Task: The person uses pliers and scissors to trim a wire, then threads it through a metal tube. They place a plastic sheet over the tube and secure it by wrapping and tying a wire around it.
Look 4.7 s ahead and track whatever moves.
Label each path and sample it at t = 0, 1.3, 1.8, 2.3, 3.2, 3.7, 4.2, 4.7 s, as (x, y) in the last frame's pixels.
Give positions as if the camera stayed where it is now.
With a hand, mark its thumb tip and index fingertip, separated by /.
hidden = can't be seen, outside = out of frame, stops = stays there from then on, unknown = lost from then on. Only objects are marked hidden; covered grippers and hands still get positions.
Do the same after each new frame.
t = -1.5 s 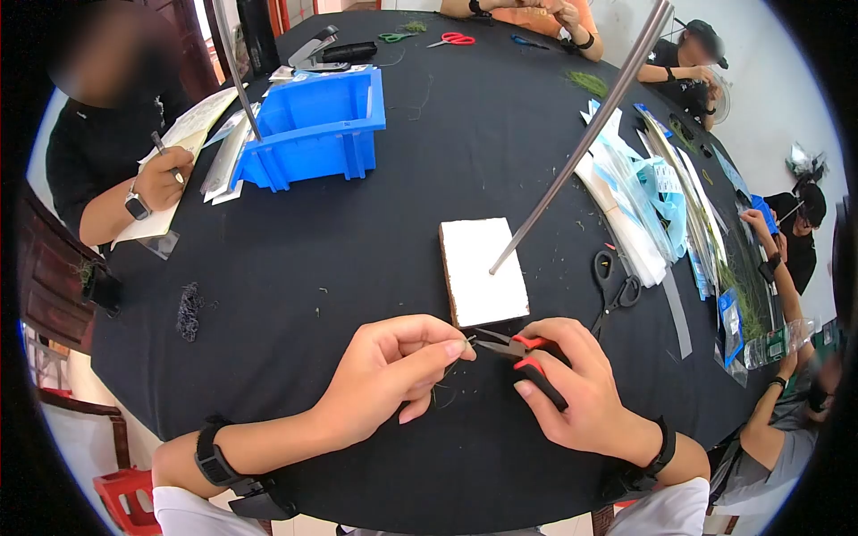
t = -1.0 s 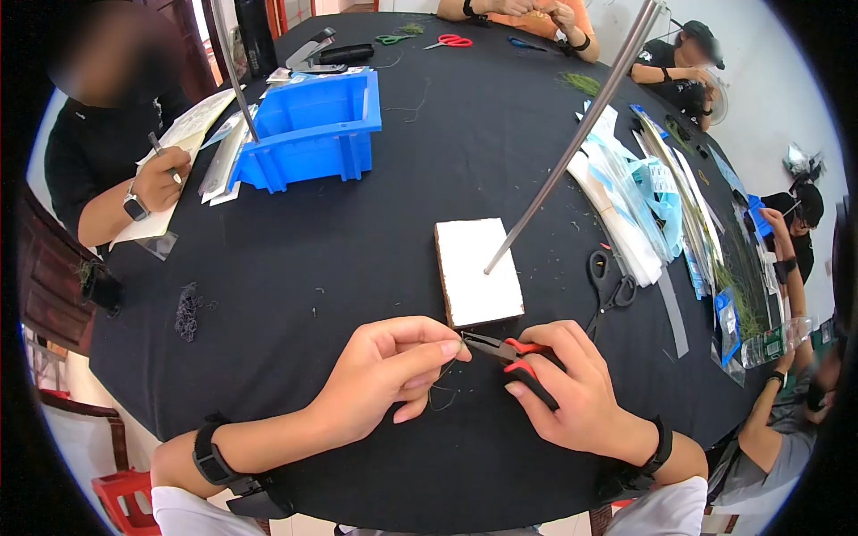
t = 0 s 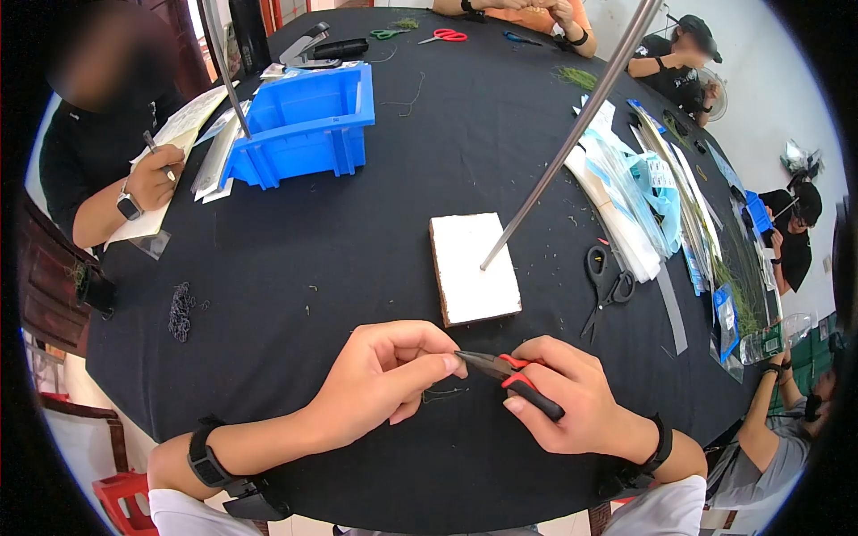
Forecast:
red-handled needle-nose pliers: (509, 371) (532, 326) (498, 372) (498, 379) (473, 372) stops
thin green wire: (456, 355) (459, 341) (477, 379) (474, 352) (457, 396) (440, 377) (483, 361) (506, 374)
left hand: (454, 359)/(458, 372) (446, 350)/(451, 351) (470, 380)/(477, 381) (448, 344)/(462, 344) (441, 410)/(405, 437) (420, 366)/(405, 401) (454, 343)/(462, 284) (498, 386)/(498, 378)
right hand: (504, 404)/(517, 379) (516, 373)/(533, 348) (503, 395)/(517, 366) (512, 401)/(521, 400) (480, 394)/(466, 355) (481, 397)/(460, 389) (550, 385)/(544, 349) (531, 389)/(519, 357)

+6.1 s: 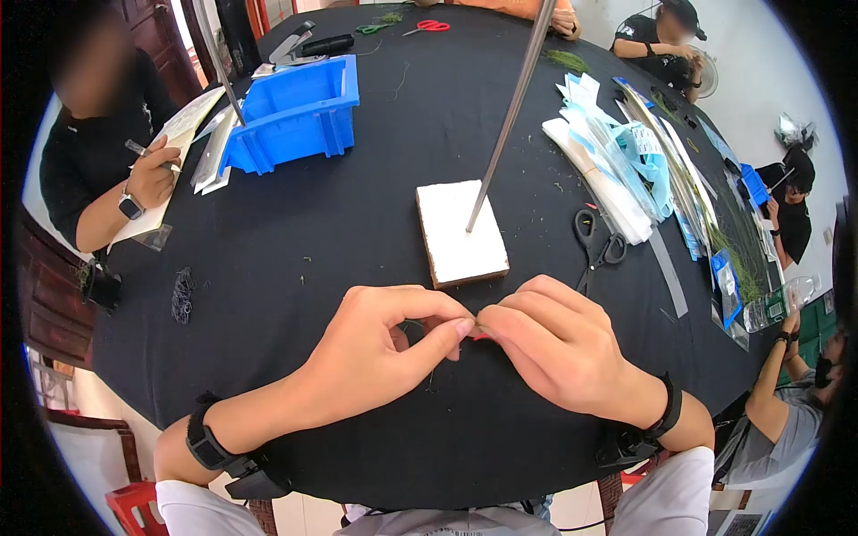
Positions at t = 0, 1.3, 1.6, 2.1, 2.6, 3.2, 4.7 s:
red-handled needle-nose pliers: (481, 336) (504, 295) (500, 288) (493, 300) (489, 304) (497, 309) (493, 320)
thin green wire: (476, 324) (438, 276) (437, 276) (435, 280) (435, 283) (441, 288) (428, 269)
left hand: (460, 330)/(465, 326) (426, 282)/(436, 289) (425, 283)/(438, 286) (426, 289)/(440, 288) (423, 296)/(438, 291) (429, 294)/(444, 296) (415, 276)/(429, 279)
right hand: (506, 340)/(493, 310) (513, 327)/(519, 307) (506, 328)/(506, 297) (501, 337)/(509, 312) (486, 354)/(502, 306) (497, 337)/(502, 297) (502, 344)/(521, 328)

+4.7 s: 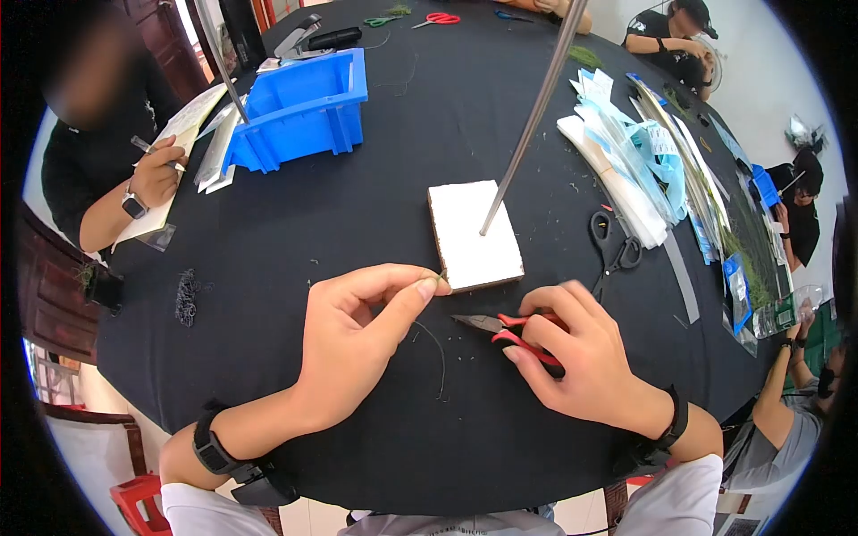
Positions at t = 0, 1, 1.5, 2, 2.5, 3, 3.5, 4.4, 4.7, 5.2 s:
black scissors: (611, 253) (611, 253) (611, 253) (611, 255) (569, 297) (544, 362) (529, 357) (529, 358) (530, 358) (539, 352)
thin green wire: (441, 277) (492, 348) (491, 348) (479, 339) (467, 332) (478, 332) stops
left hand: (428, 285)/(442, 287) (474, 352)/(473, 342) (474, 346)/(475, 343) (463, 336)/(465, 334) (463, 332)/(463, 326) stops
right hand: (515, 353)/(536, 338) (508, 350)/(504, 343) (524, 341)/(524, 332) (639, 258)/(618, 239) (585, 336)/(586, 294) (552, 408)/(569, 376) (549, 405)/(559, 374) (545, 397)/(555, 367) (545, 397)/(553, 366) (548, 389)/(563, 367)

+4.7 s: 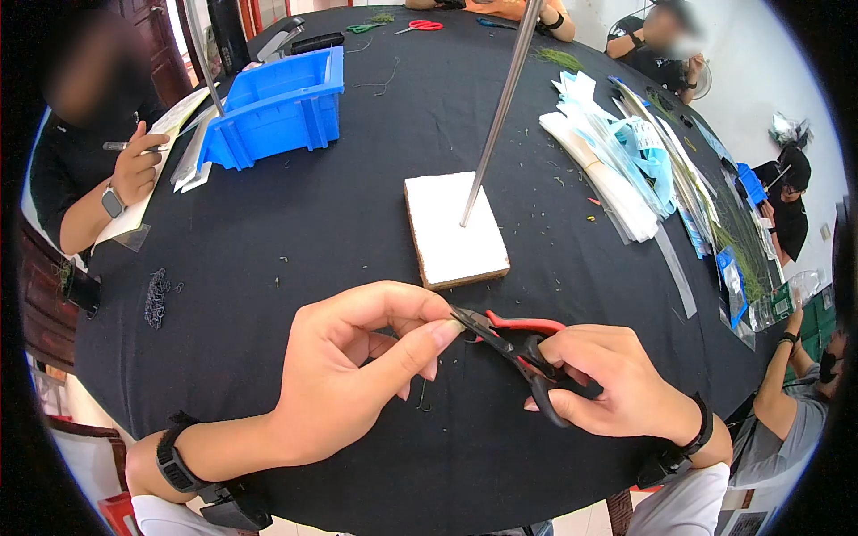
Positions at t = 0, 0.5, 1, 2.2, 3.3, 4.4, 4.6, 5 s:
black scissors: (520, 358) (531, 350) (576, 282) (579, 264) (537, 368) (523, 362) (529, 363) (519, 359)
thin green wire: (463, 326) (461, 325) (459, 324) (413, 356) (469, 390) (467, 347) (459, 338) (457, 339)
left hand: (442, 328)/(446, 317) (439, 324)/(445, 317) (438, 328)/(442, 316) (414, 389)/(428, 375) (445, 401)/(451, 383) (449, 361)/(447, 347) (439, 345)/(436, 333) (432, 346)/(439, 332)
right hand: (540, 401)/(547, 365) (543, 391)/(559, 366) (584, 319)/(599, 294) (599, 290)/(610, 265) (556, 391)/(563, 352) (519, 404)/(538, 377) (525, 413)/(553, 369) (533, 406)/(553, 371)

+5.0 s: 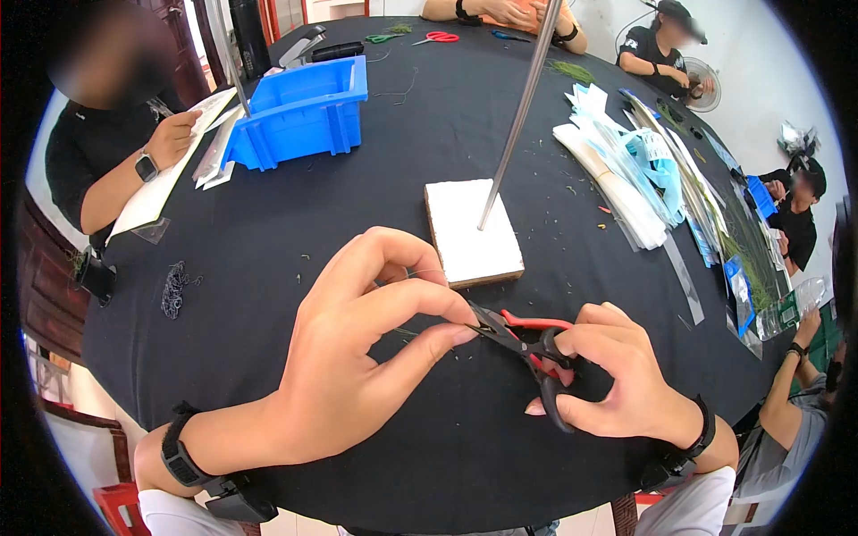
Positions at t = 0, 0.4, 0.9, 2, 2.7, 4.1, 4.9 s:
thin green wire: (476, 330) (473, 323) (465, 314) (462, 311) (460, 310) (473, 328) (477, 338)
left hand: (451, 337)/(459, 322) (451, 332)/(451, 316) (444, 321)/(441, 309) (436, 317)/(439, 302) (437, 317)/(438, 306) (458, 336)/(451, 323) (464, 356)/(460, 336)
right hand: (545, 402)/(564, 367) (547, 395)/(563, 360) (547, 390)/(569, 358) (552, 385)/(571, 356) (548, 389)/(571, 362) (551, 409)/(583, 376) (547, 402)/(572, 358)

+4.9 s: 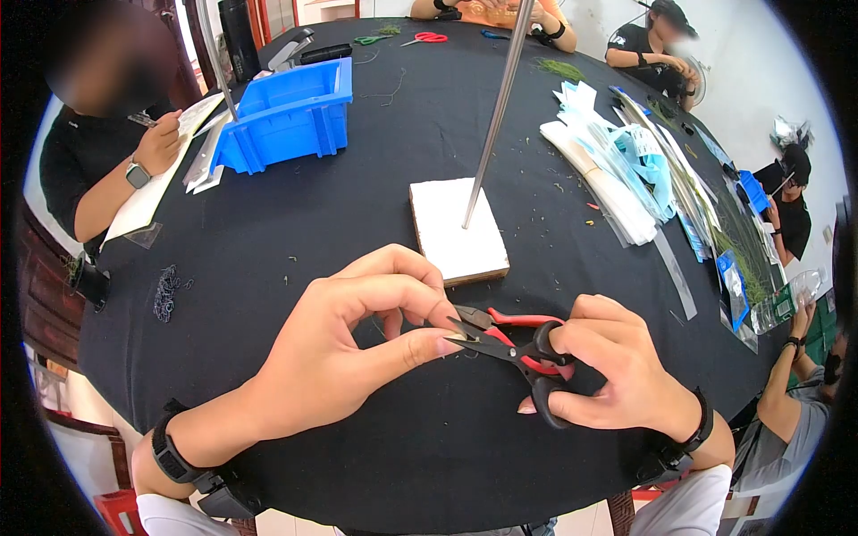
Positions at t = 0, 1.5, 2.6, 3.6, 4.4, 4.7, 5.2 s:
black scissors: (521, 355) (542, 348) (593, 274) (608, 267) stops
thin green wire: (459, 336) (464, 339) (433, 351) (458, 332) (460, 315) (451, 314) (444, 308)
left hand: (446, 355)/(442, 335) (444, 344)/(441, 333) (422, 350)/(415, 344) (442, 342)/(441, 328) (444, 307)/(466, 324) (443, 308)/(455, 309) (436, 315)/(434, 306)
right hand: (534, 401)/(558, 355) (544, 376)/(567, 351) (607, 270)/(625, 262) (520, 325)/(521, 310) (482, 313)/(477, 300) (466, 313)/(470, 297) (455, 325)/(469, 311)

